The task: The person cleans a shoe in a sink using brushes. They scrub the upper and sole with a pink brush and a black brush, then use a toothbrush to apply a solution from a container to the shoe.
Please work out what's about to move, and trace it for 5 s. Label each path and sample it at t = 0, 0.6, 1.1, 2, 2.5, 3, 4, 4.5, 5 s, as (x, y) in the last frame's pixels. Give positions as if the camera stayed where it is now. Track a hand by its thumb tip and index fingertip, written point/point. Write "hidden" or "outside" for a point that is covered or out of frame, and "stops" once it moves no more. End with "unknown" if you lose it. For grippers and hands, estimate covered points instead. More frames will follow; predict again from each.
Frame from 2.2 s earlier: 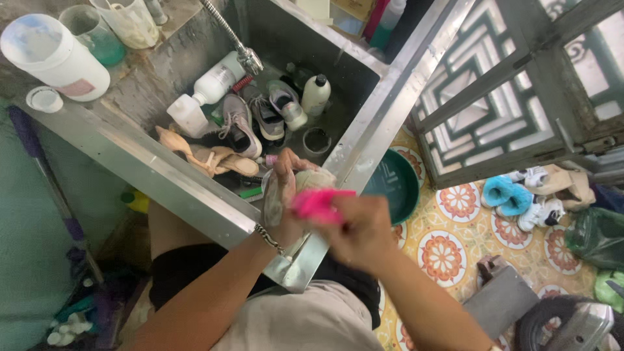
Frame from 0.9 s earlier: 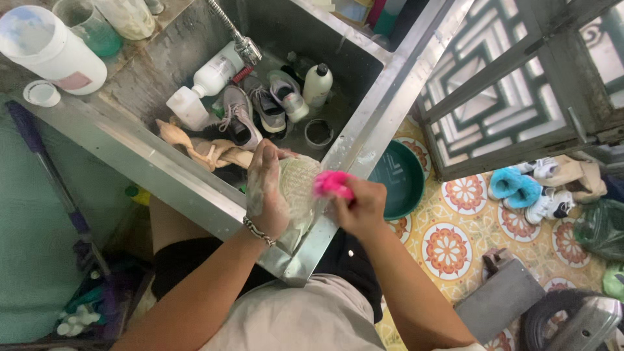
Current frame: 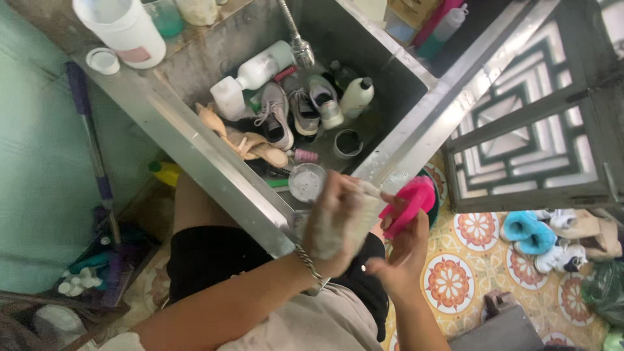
pale mint and white sneaker: (351, 216) (354, 248) (304, 217) (263, 199) (278, 194) (286, 218) (300, 215) (297, 217) (335, 194)
pink scrub brush: (409, 205) (408, 211) (348, 155) (316, 191) (360, 139) (331, 196) (330, 171) (311, 178) (262, 199)
left hand: (360, 196)/(358, 195) (320, 227)/(300, 254) (268, 226)/(268, 221) (264, 212)/(266, 207) (292, 203)/(303, 238) (323, 253)/(325, 242) (344, 256)/(324, 254) (337, 257)/(318, 253) (350, 259)/(334, 248)
right hand: (370, 271)/(405, 203) (358, 285)/(396, 214) (357, 165)/(342, 156) (306, 177)/(287, 176) (366, 136)/(368, 142) (319, 205)/(335, 206) (327, 175)/(347, 179) (302, 190)/(323, 186) (255, 221)/(265, 219)

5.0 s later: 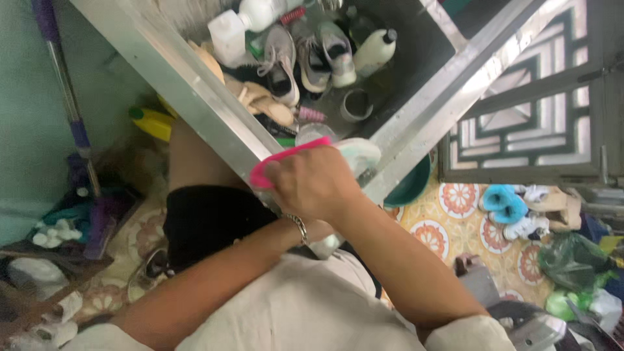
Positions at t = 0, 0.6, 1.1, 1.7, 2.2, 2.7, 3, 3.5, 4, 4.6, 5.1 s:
pale mint and white sneaker: (346, 161) (304, 183) (307, 180) (306, 172) (314, 172) (320, 183) (329, 182) (319, 171) (321, 173) (318, 185) (316, 184)
pink scrub brush: (283, 162) (343, 124) (399, 105) (542, 119) (482, 171) (515, 142) (494, 140) (439, 155) (433, 125) (502, 112) (595, 94)
left hand: (358, 227)/(340, 215) (353, 217)/(336, 216) (350, 216)/(324, 212) (346, 218)/(320, 202) (342, 235)/(338, 218) (306, 187)/(312, 172) (291, 186)/(299, 173) (265, 166)/(318, 165) (283, 157)/(328, 161) (270, 168)/(323, 176) (260, 170)/(315, 180)
right hand: (276, 186)/(286, 184) (332, 160)/(335, 155) (350, 165)/(364, 163) (372, 157)/(380, 171) (344, 184)/(358, 200) (376, 158)/(383, 177) (371, 162)/(381, 179) (343, 187)/(335, 177) (336, 175)/(344, 167) (363, 170)/(355, 168) (377, 154)/(383, 164)

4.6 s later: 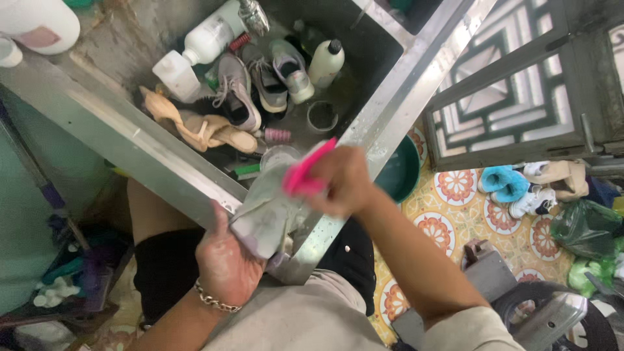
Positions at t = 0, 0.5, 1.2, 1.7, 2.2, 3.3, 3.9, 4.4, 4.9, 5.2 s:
pale mint and white sneaker: (269, 210) (269, 209) (259, 211) (258, 209) (260, 210) (188, 162) (203, 178) (188, 158) (189, 161) (180, 157)
pink scrub brush: (307, 171) (325, 162) (343, 165) (310, 191) (328, 178) (304, 109) (303, 152) stops
black handled brush: hidden hidden hidden hidden hidden hidden hidden hidden (266, 105) (282, 162)
left hand: (213, 204)/(276, 199) (203, 207)/(269, 203) (178, 206)/(256, 202) (197, 203)/(262, 203) (206, 191)/(267, 207) (112, 180)/(178, 159) (134, 203)/(205, 181) (116, 183)/(188, 157) (126, 178)/(173, 158) (113, 165)/(163, 148)
right hand: (302, 192)/(300, 188) (317, 172)/(332, 177) (336, 173)/(346, 180) (296, 215)/(312, 209) (308, 186)/(333, 194) (298, 124)/(304, 122) (265, 116)/(268, 115) (274, 115)/(274, 114) (281, 123)/(273, 91) (294, 159)/(293, 155)

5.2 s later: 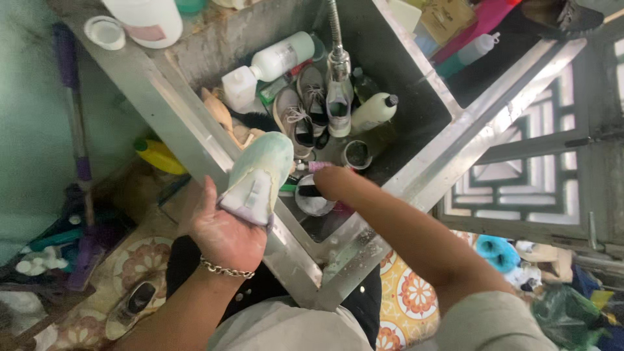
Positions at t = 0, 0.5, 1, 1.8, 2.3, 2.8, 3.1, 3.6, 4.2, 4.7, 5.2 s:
pale mint and white sneaker: (258, 177) (261, 178) (285, 191) (297, 211) (314, 207) (295, 211) (294, 208) (305, 204) (338, 207) (328, 206) (318, 211)
black handled brush: (312, 190) (324, 189) (382, 184) (365, 199) (307, 230) (331, 212) (338, 204) (320, 228) (327, 237) (327, 212) (349, 198)
left hand: (206, 174)/(241, 164) (212, 174)/(243, 162) (308, 246)/(309, 220) (334, 274)/(324, 262) (336, 263)/(324, 260) (337, 249)/(326, 248) (336, 267)/(324, 255) (347, 268)/(323, 248) (254, 223)/(323, 196) (251, 202)/(313, 195) (260, 200)/(307, 194)
right hand: (324, 190)/(323, 186) (342, 199)/(342, 197) (387, 213)/(393, 187) (373, 227)/(370, 217) (338, 241)/(332, 235) (354, 231)/(352, 223) (355, 229)/(351, 221) (344, 242)/(343, 234) (346, 251)/(347, 240) (357, 232)/(353, 226) (361, 225)/(362, 214)

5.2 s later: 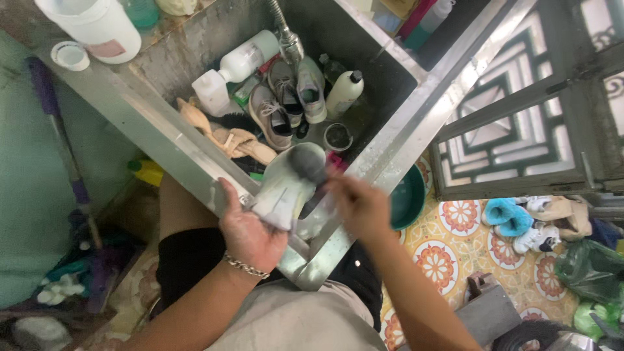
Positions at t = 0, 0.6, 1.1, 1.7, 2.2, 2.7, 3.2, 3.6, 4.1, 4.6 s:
pale mint and white sneaker: (286, 185) (279, 180) (272, 173) (311, 175) (297, 181) (231, 159) (234, 155) (288, 148) (264, 125) (250, 108)
black handled brush: (312, 167) (308, 173) (278, 193) (303, 177) (326, 164) (295, 183) (310, 155) (329, 147) (319, 136) (303, 126)
left hand: (224, 180)/(276, 172) (217, 174)/(274, 167) (214, 178)/(264, 168) (229, 176)/(299, 168) (291, 205)/(288, 200) (234, 186)/(224, 181) (244, 200)/(244, 204) (258, 179)/(265, 169) (237, 132)/(259, 121) (224, 115)/(237, 110)
right hand: (328, 191)/(327, 180) (326, 192)/(323, 185) (309, 203)/(305, 205) (313, 201)/(303, 175) (297, 189)/(298, 184) (305, 176)/(307, 172) (308, 180)/(320, 167) (312, 193)/(315, 175) (325, 149)/(336, 136) (321, 149)/(317, 139)

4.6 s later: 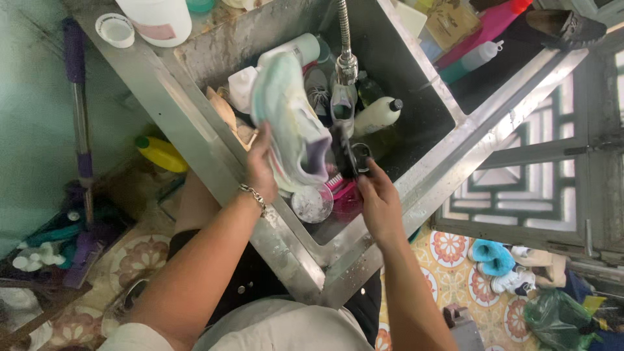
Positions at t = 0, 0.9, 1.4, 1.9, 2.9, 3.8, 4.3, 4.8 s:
pale mint and white sneaker: (290, 122) (305, 114) (319, 111) (332, 123) (325, 129) (327, 142) (322, 129) (324, 142)
black handled brush: (344, 154) (379, 166) (334, 157) (344, 163) (331, 168) (323, 196) (318, 189) (326, 190)
left hand: (264, 125)/(274, 120) (279, 108)/(290, 105) (303, 105)/(301, 101) (318, 109)/(312, 111) (316, 111)/(313, 107) (314, 123)/(309, 141) (316, 114)/(310, 118) (317, 117)/(312, 132)
right hand: (360, 183)/(355, 169) (405, 204)/(398, 183) (340, 176)/(335, 168) (354, 171)/(349, 172) (344, 170)/(341, 167) (336, 225)/(331, 218) (330, 205)/(327, 205) (337, 218)/(331, 212)

